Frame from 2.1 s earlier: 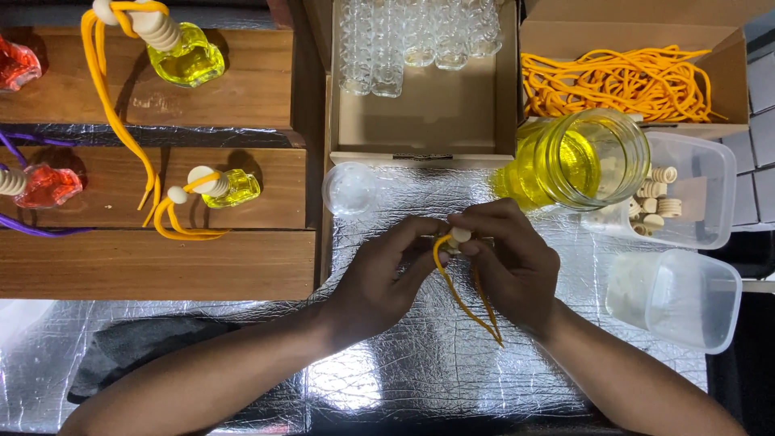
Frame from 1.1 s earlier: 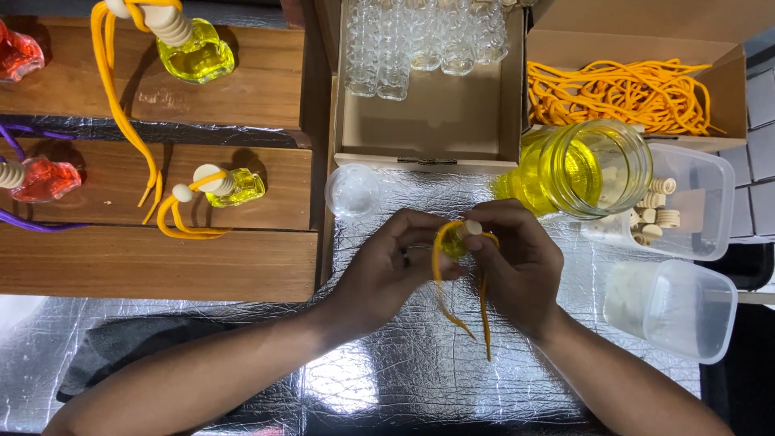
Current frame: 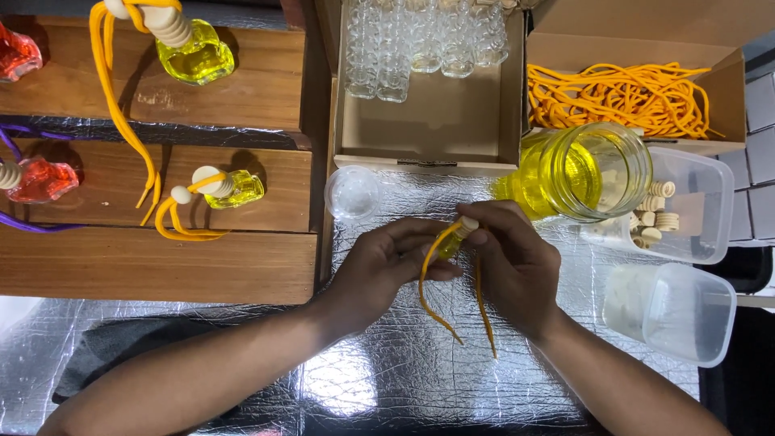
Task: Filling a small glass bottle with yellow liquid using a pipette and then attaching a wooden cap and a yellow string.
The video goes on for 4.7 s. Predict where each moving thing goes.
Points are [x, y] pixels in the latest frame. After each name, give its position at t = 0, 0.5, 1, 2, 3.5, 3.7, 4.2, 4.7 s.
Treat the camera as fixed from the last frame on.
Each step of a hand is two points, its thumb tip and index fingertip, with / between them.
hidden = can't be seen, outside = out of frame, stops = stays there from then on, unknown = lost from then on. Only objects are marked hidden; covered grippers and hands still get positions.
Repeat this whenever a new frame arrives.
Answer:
small glass bottle of yellow liquid: [448, 246] [445, 243] [442, 246] [445, 242] [445, 254] [445, 253] [442, 258] [449, 266]
ribbed wooden cap: [466, 225] [467, 227] [463, 231] [464, 226] [458, 232] [458, 233] [454, 243] [459, 246]
left hand: [436, 248]/[453, 224] [427, 242]/[450, 230] [441, 264]/[437, 227] [445, 259]/[444, 222] [435, 247]/[438, 237] [441, 257]/[436, 235] [454, 282]/[434, 234] [448, 264]/[456, 250]
right hand: [478, 231]/[465, 209] [476, 232]/[464, 212] [466, 241]/[463, 222] [474, 234]/[465, 217] [471, 239]/[459, 221] [472, 238]/[461, 220] [466, 246]/[455, 228] [471, 249]/[457, 230]

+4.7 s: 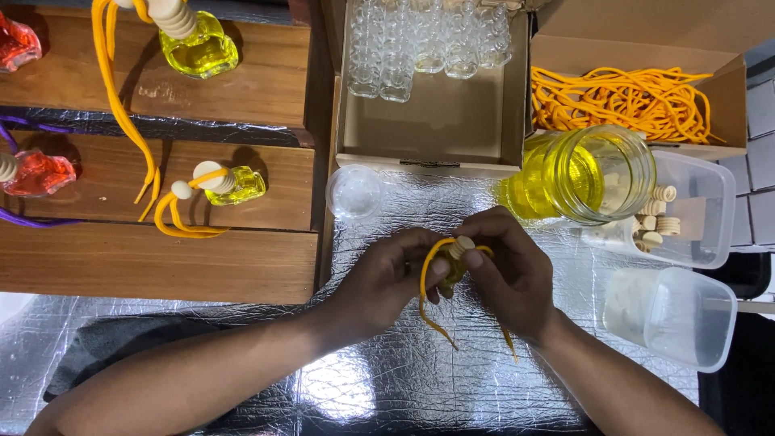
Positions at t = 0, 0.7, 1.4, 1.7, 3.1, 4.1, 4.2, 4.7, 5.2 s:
small glass bottle of yellow liquid: [451, 268] [445, 263] [436, 278] [433, 284] [434, 279] [450, 247] [459, 238] [441, 233] [439, 233]
ribbed wooden cap: [461, 247] [461, 255] [457, 274] [457, 284] [471, 270] [483, 251] [488, 246] [461, 232] [449, 231]
yellow string: [425, 265] [423, 272] [419, 289] [419, 295] [441, 289] [443, 269] [443, 263] [423, 245] [418, 249]
left hand: [450, 266]/[458, 252] [447, 270]/[446, 251] [447, 287]/[433, 276] [432, 291]/[435, 277] [454, 298]/[466, 275] [440, 280]/[448, 224] [435, 275]/[443, 223] [447, 320]/[475, 322] [440, 318]/[459, 325]
right hand: [473, 251]/[459, 231] [459, 262]/[453, 245] [450, 285]/[449, 265] [446, 293]/[452, 272] [464, 276]/[463, 271] [473, 259]/[471, 241] [479, 251]/[479, 232] [452, 243]/[451, 220] [474, 238]/[469, 220]

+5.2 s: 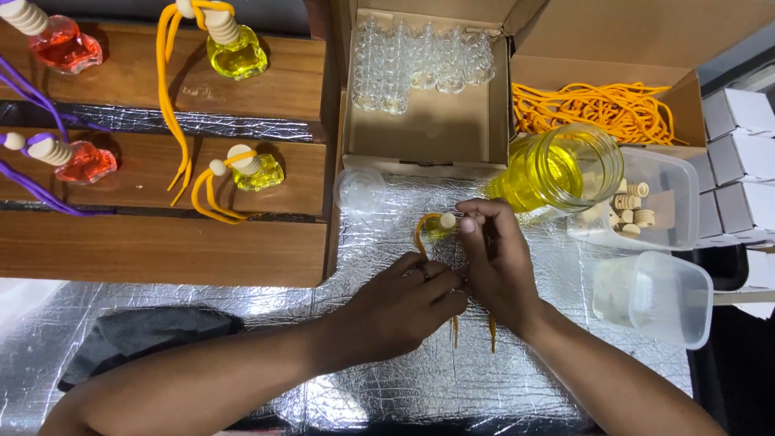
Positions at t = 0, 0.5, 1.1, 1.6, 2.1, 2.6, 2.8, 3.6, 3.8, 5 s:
yellow string: [418, 236] [413, 240] [416, 249] [420, 251] [423, 243] [419, 241] [420, 241] [422, 246] [474, 284] [458, 270]
left hand: [439, 300]/[456, 304] [453, 326]/[473, 329] [447, 320]/[461, 333] [443, 314]/[465, 326] [461, 317]/[462, 331] [460, 311]/[457, 326] [464, 315]/[459, 326] [462, 313]/[469, 322] [457, 287]/[456, 277] [459, 281]/[455, 261]
right hand: [467, 224]/[462, 210] [474, 227]/[471, 214] [588, 350]/[607, 333] [737, 214]/[713, 207] [616, 231]/[628, 230] [630, 235]/[626, 233] [626, 235]/[629, 231] [669, 207]/[665, 202] [606, 258]/[598, 233] [481, 276]/[472, 250]

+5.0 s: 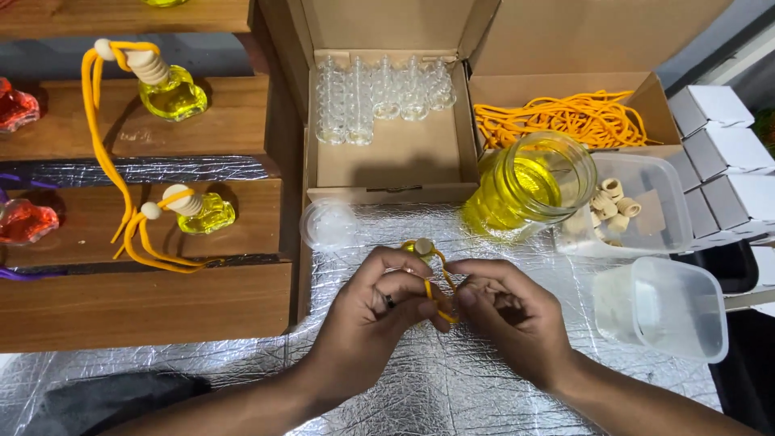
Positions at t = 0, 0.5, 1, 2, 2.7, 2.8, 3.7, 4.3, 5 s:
yellow string: [434, 294] [443, 300] [436, 279] [444, 282] [433, 277] [431, 277] [430, 281] [428, 278] [423, 281]
small wooden bead: hidden hidden hidden hidden hidden hidden [472, 303] [470, 290] [452, 309]
left hand: [436, 306]/[430, 285] [425, 315]/[427, 297] [411, 333]/[434, 299] [430, 302]/[435, 302] [432, 311]/[438, 308] [433, 312]/[439, 310] [433, 321]/[449, 297] [430, 310]/[441, 303] [432, 322]/[444, 313]
right hand: [463, 299]/[450, 271] [453, 315]/[440, 300] [445, 327]/[442, 320] [445, 316]/[448, 312] [454, 314]/[454, 300] [453, 315]/[452, 305] [462, 314]/[462, 299] [465, 309]/[474, 283] [445, 327]/[455, 302]

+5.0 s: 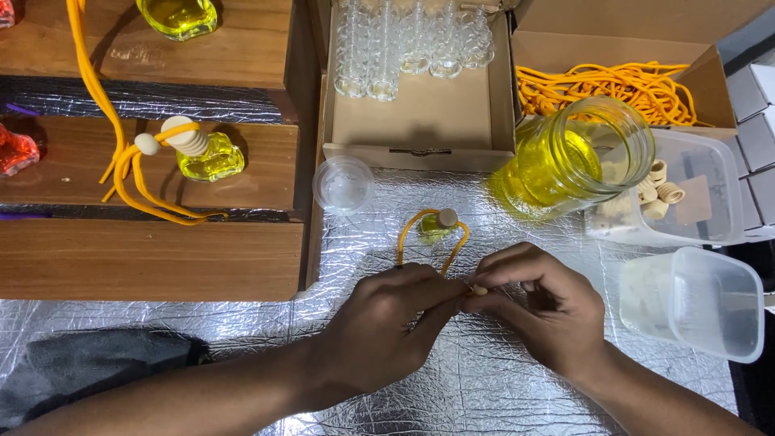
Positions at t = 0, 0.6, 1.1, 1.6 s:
left hand: [460, 302]/[473, 293] [458, 293]/[466, 287] [457, 294]/[472, 273] [467, 304]/[469, 276]
right hand: [469, 307]/[484, 282] [479, 290]/[476, 268] [483, 285]/[484, 276] [482, 283]/[476, 275]

